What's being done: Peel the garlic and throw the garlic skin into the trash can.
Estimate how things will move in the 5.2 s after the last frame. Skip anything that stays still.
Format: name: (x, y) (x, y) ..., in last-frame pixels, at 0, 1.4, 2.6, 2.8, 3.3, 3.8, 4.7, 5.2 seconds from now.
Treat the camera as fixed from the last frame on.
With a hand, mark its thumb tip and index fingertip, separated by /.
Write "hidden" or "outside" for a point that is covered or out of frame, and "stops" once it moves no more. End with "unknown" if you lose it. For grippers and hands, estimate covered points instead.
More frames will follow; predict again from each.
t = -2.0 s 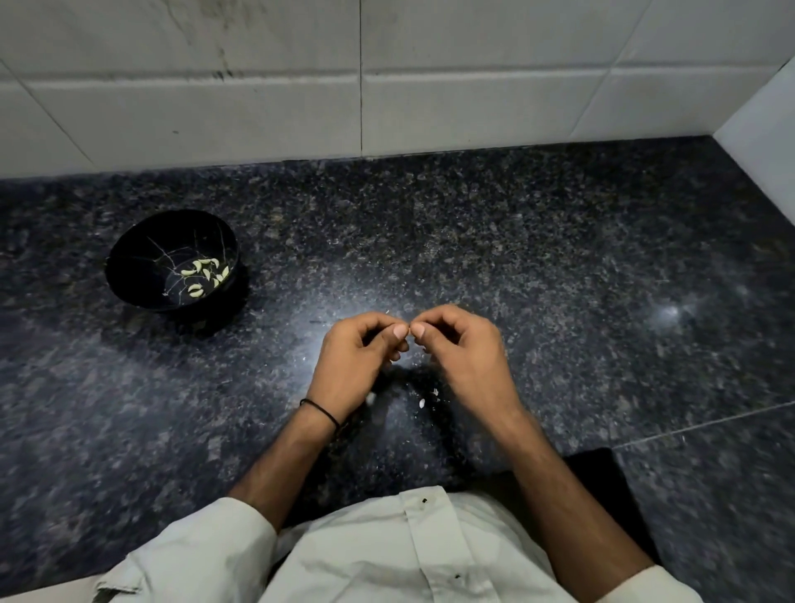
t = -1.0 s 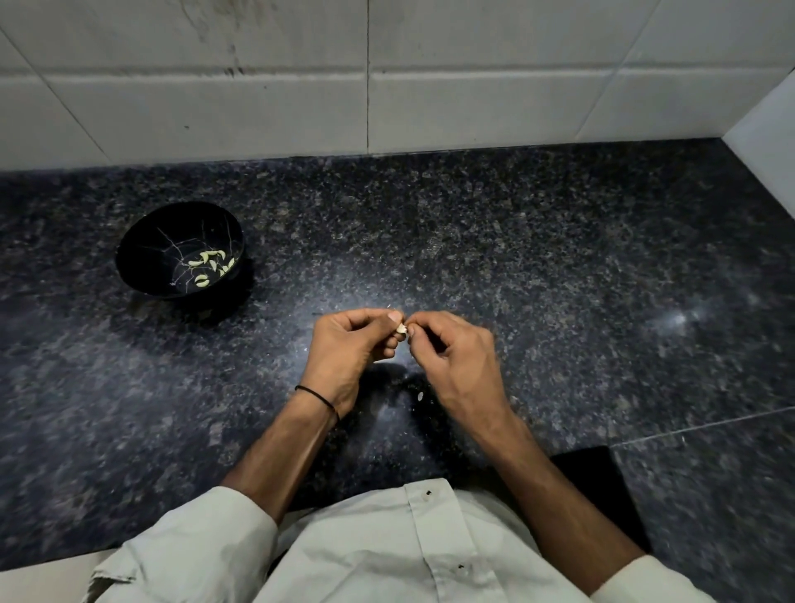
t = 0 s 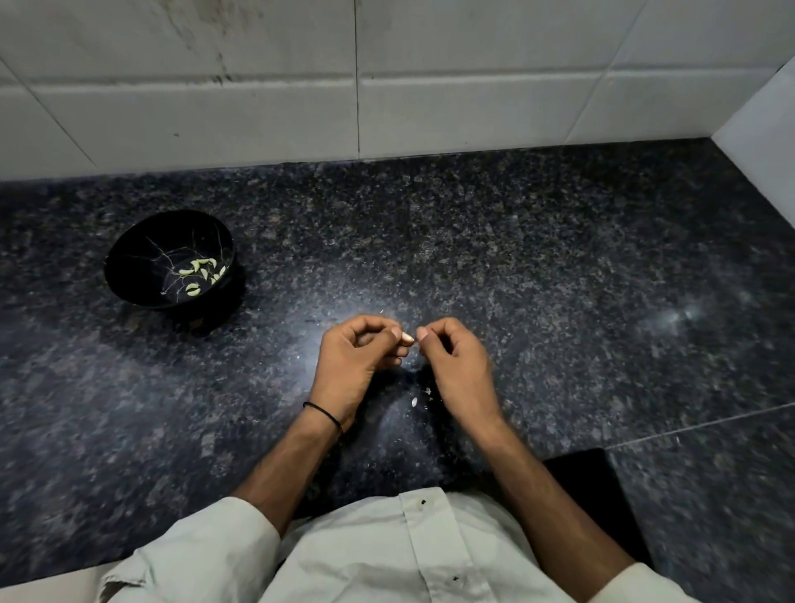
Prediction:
small garlic clove: (407, 338) (416, 323) (431, 335) (424, 338) (428, 338) (423, 341) stops
left hand: (397, 332)/(399, 331) (406, 320)/(402, 345) (423, 332)/(431, 340) (413, 339)/(415, 349) (414, 338)/(411, 357) stops
right hand: (421, 331)/(419, 341) (425, 325)/(422, 317) (435, 338)/(433, 329) (427, 341)/(426, 340) (434, 333)/(432, 354) (430, 337)/(430, 351) (435, 340)/(430, 338) (435, 343)/(429, 337)

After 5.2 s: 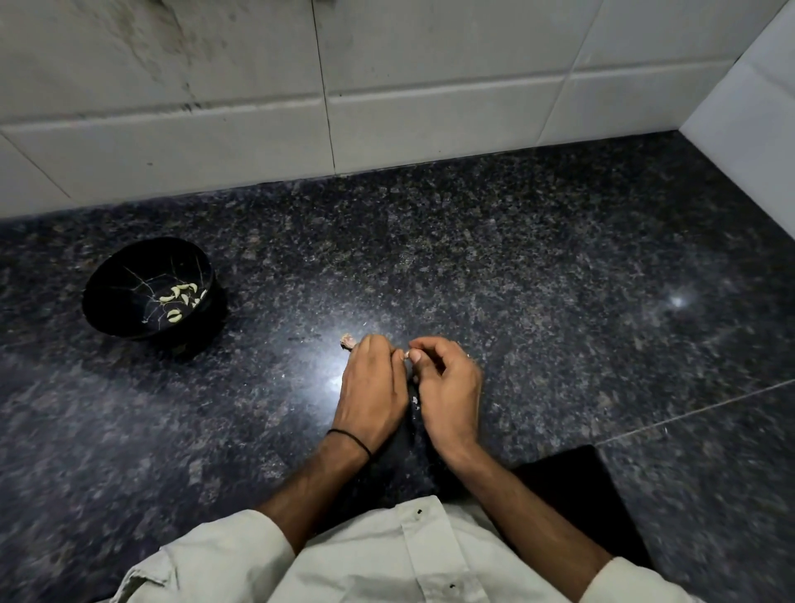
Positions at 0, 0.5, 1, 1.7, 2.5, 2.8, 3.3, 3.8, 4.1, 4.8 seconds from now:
left hand: (395, 348)/(391, 363) (391, 360)/(390, 371) (408, 362)/(410, 367) (397, 362)/(400, 356) (390, 366)/(394, 364) (387, 363)/(394, 362) (391, 341)/(401, 366) (392, 360)/(400, 371) (396, 357)/(403, 372) (395, 361)/(404, 361)
right hand: (417, 352)/(410, 347) (429, 347)/(423, 342) (420, 359)/(414, 350) (415, 359)/(409, 366) (412, 363)/(403, 359) (413, 364)/(406, 367) (413, 362)/(406, 363) (404, 360)/(401, 359) (407, 355)/(405, 356) (415, 358)/(407, 365)

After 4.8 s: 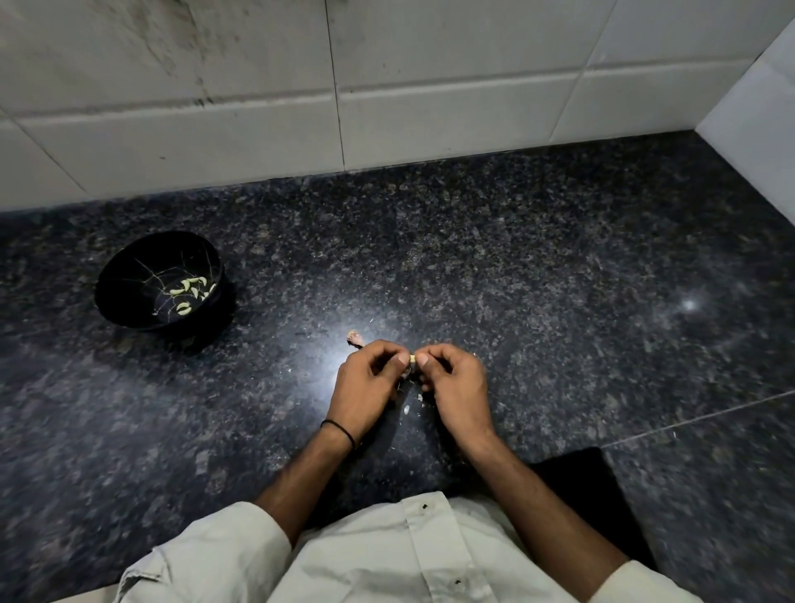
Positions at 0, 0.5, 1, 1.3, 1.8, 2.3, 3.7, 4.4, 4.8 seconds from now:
small garlic clove: (412, 359) (407, 359) (367, 361) (351, 365) (329, 378) (321, 382) stops
bunch of papery garlic skins: hidden hidden (400, 373) (400, 373) (400, 373) (400, 373) hidden (424, 387) (477, 365)
left hand: (401, 358)/(410, 358) (396, 360)/(405, 358) (363, 366)/(371, 361) (349, 373)/(355, 368) (325, 380)/(331, 373) (330, 400)/(320, 370) (379, 425)/(364, 395) (380, 421)/(370, 394) (421, 403)/(416, 382)
right hand: (421, 355)/(412, 362) (422, 359)/(413, 363) (422, 366)/(406, 355) (417, 366)/(403, 357) (440, 364)/(422, 345) (408, 363)/(384, 344) (427, 405)/(413, 400) (435, 376)/(424, 380) (479, 368)/(475, 355)

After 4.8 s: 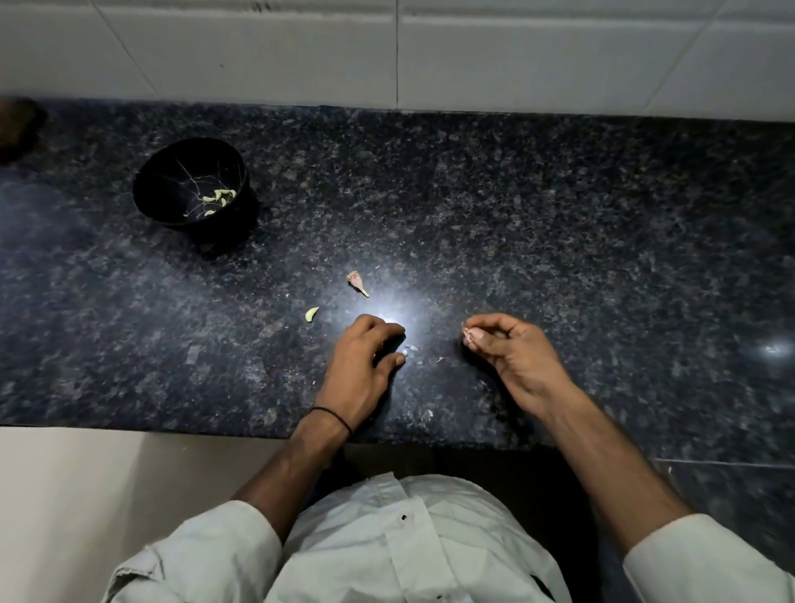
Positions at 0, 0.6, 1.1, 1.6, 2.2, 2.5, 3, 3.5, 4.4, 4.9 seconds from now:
bunch of papery garlic skins: (468, 337) (469, 345) (470, 346) (467, 349) (468, 345) (470, 349) (468, 351) (468, 349) (481, 354) (473, 370)
left hand: (400, 358)/(401, 337) (397, 336)/(403, 347) (389, 336)/(396, 340) (416, 344)/(409, 338) (391, 335)/(399, 342) (399, 334)/(400, 337) (391, 321)/(400, 320) (389, 333)/(402, 336) (439, 361)/(449, 351) (396, 349)/(403, 357)
right hand: (469, 340)/(467, 326) (469, 346)/(468, 332) (471, 348)/(472, 335) (469, 345)/(470, 335) (470, 343)/(472, 333) (472, 348)/(474, 336) (471, 350)/(472, 336) (472, 349)/(475, 336) (484, 354)/(485, 342) (478, 371)/(481, 358)

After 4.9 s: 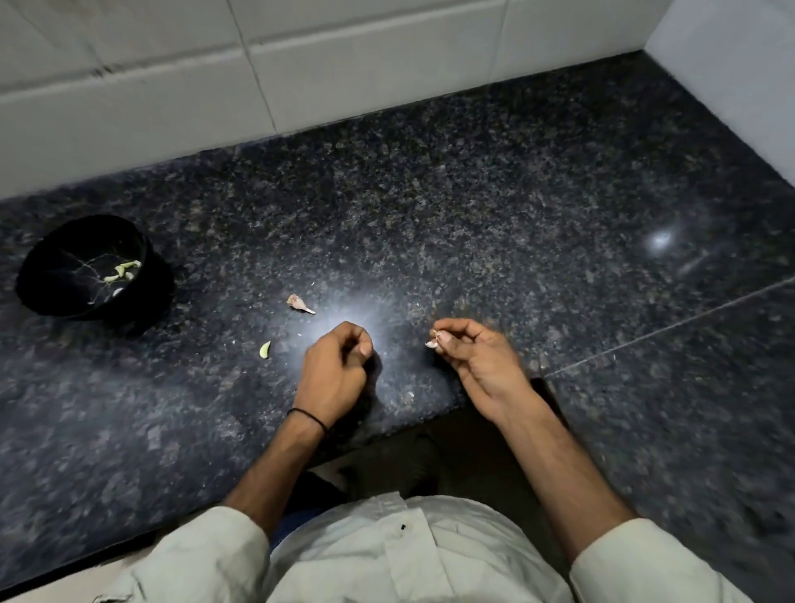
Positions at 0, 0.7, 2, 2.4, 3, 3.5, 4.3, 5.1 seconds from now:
bunch of papery garlic skins: (432, 341) outside outside outside outside outside hidden hidden
left hand: (358, 349)/(367, 353) outside outside unknown
right hand: (436, 339)/(435, 326) outside outside outside outside outside outside (288, 345)/(272, 341)

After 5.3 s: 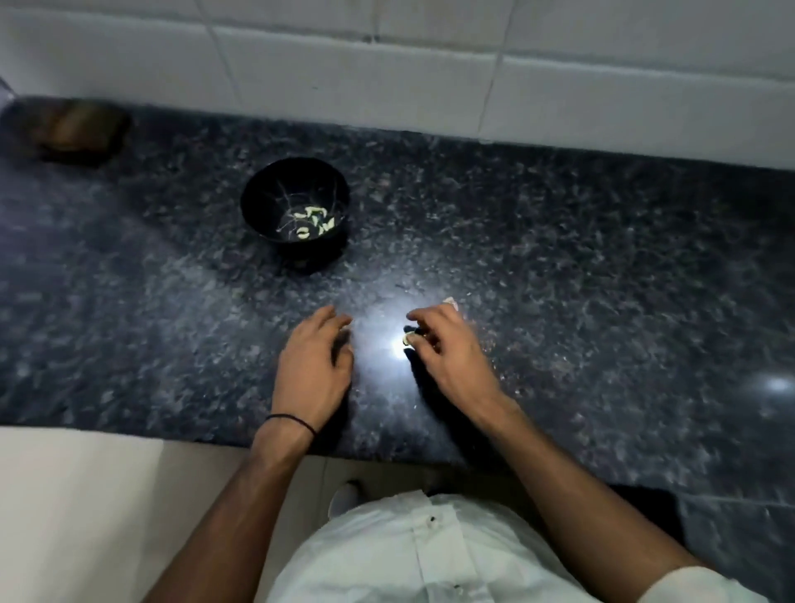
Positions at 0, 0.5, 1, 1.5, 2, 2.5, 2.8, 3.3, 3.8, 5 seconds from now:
pinkish unpeeled garlic piece with stem: (451, 303) (451, 303) (451, 303) (451, 303) (453, 307) (471, 289) (492, 288) (496, 289) (503, 299) (471, 287)
left hand: (345, 346)/(346, 317) (368, 357)/(338, 313) (331, 358)/(332, 308) (343, 320)/(348, 305) (400, 330)/(413, 320) (425, 309)/(437, 291) (485, 293)/(491, 269) (491, 297)/(490, 278) (500, 307)/(496, 288) (469, 350)/(487, 340)
right hand: (413, 338)/(408, 325) (408, 317)/(407, 327) (339, 205)/(317, 206) (460, 280)/(450, 271) (452, 308)/(461, 309) (474, 298)/(470, 304) (495, 297)/(493, 304) (508, 294)/(504, 292) (518, 301)/(511, 300) (518, 343)/(508, 341)

